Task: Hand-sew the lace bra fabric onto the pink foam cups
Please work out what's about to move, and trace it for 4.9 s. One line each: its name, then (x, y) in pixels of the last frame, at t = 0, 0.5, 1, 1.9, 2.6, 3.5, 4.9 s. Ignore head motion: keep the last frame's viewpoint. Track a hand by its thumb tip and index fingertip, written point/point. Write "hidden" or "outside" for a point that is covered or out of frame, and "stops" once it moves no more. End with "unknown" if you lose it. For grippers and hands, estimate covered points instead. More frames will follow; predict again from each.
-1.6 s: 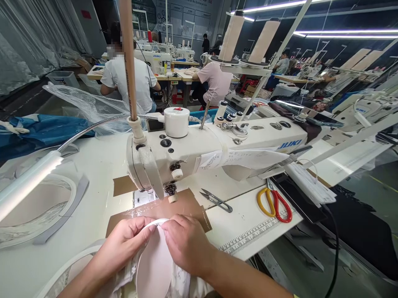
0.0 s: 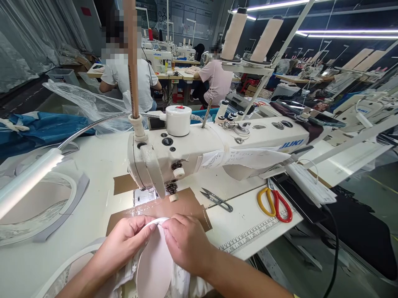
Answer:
left hand: (157, 222)/(163, 228) (156, 221)/(162, 226) (157, 222)/(163, 226) (158, 228)/(165, 228) (157, 227)/(165, 229) (157, 227)/(163, 232) (157, 233)/(159, 222)
right hand: (170, 229)/(164, 230) (174, 230)/(167, 231) (174, 230)/(168, 232) (169, 231)/(163, 233) (169, 230)/(163, 231) (167, 229)/(163, 233) (167, 221)/(171, 228)

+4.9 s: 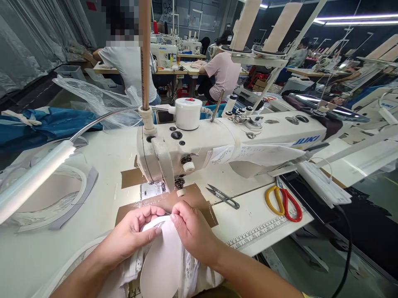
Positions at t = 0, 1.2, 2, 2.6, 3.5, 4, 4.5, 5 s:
left hand: (164, 226)/(166, 216) (159, 228)/(165, 218) (152, 235)/(140, 247) (156, 228)/(143, 244) (156, 224)/(142, 241) (159, 228)/(144, 243) (161, 228)/(145, 242) (163, 227)/(166, 231)
right hand: (174, 215)/(178, 222) (180, 208)/(184, 218) (181, 210)/(185, 220) (172, 226)/(168, 229) (179, 221)/(176, 228) (169, 227)/(164, 230) (177, 224)/(172, 230) (182, 221)/(180, 229)

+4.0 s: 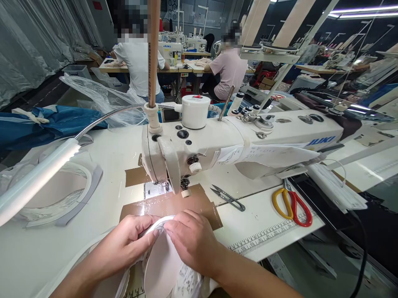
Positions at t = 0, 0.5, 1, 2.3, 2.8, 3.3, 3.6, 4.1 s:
left hand: (163, 229)/(148, 244) (165, 229)/(149, 242) (167, 228)/(170, 231) (167, 226)/(156, 241) stops
right hand: (173, 228)/(167, 231) (181, 225)/(176, 230) (187, 223)/(183, 230) (185, 226)/(182, 236) (182, 226)/(180, 235) (182, 227)/(179, 234) (182, 228)/(182, 237) (184, 227)/(182, 236)

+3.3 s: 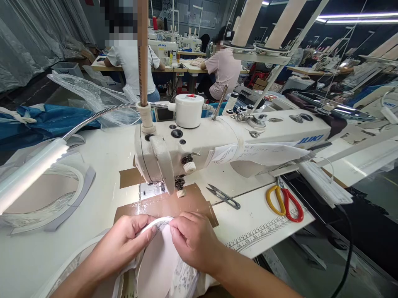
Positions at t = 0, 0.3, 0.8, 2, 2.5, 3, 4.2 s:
white lace bra with pink foam cups: (157, 262) (157, 262) (157, 262) (156, 264) (159, 267) outside hidden
left hand: (162, 225)/(153, 243) (163, 227)/(152, 243) (161, 228)/(151, 244) (163, 227)/(149, 243) (160, 227)/(159, 237) (168, 256)/(157, 279) unknown
right hand: (178, 228)/(175, 234) (178, 228)/(178, 237) (180, 227)/(178, 236) (180, 227)/(179, 238) (192, 227)/(191, 235) (186, 276)/(186, 275) unknown

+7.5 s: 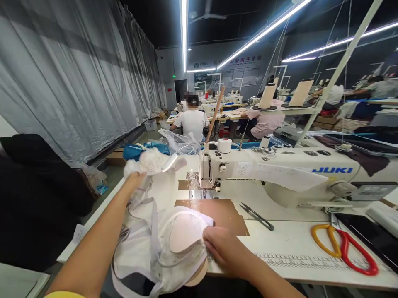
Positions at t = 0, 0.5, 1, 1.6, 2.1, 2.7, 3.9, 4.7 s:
white lace bra with pink foam cups: (149, 164) (165, 171) stops
white lace bra with pink foam cups: (171, 246) (202, 236) (204, 238) (215, 225) (215, 215) (217, 205) (214, 200) (215, 200)
left hand: (148, 168)/(147, 165) (158, 217)/(161, 204) (199, 214)/(199, 212) (198, 205)/(195, 212) (212, 212)/(209, 214) (213, 213)/(207, 217) (208, 206)/(207, 217) (212, 213)/(199, 215)
right hand: (208, 242)/(210, 249) (233, 246)/(238, 254) (254, 225)/(256, 234) (222, 215)/(224, 213) (216, 213)/(222, 221) (217, 211)/(225, 217) stops

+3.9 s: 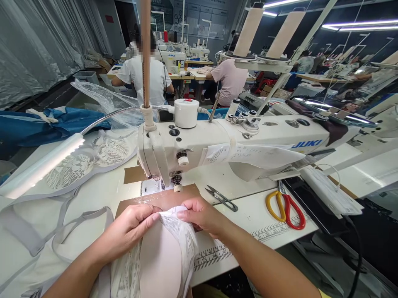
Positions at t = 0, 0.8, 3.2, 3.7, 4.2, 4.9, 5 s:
white lace bra with pink foam cups: (157, 257) (158, 256) outside outside outside (149, 246) (152, 243)
left hand: (161, 214)/(162, 228) (167, 224)/(149, 228) unknown
right hand: (177, 217)/(187, 220) (176, 217)/(188, 221) outside outside (164, 281)/(165, 289) (168, 212)/(176, 217) (169, 209)/(177, 215)

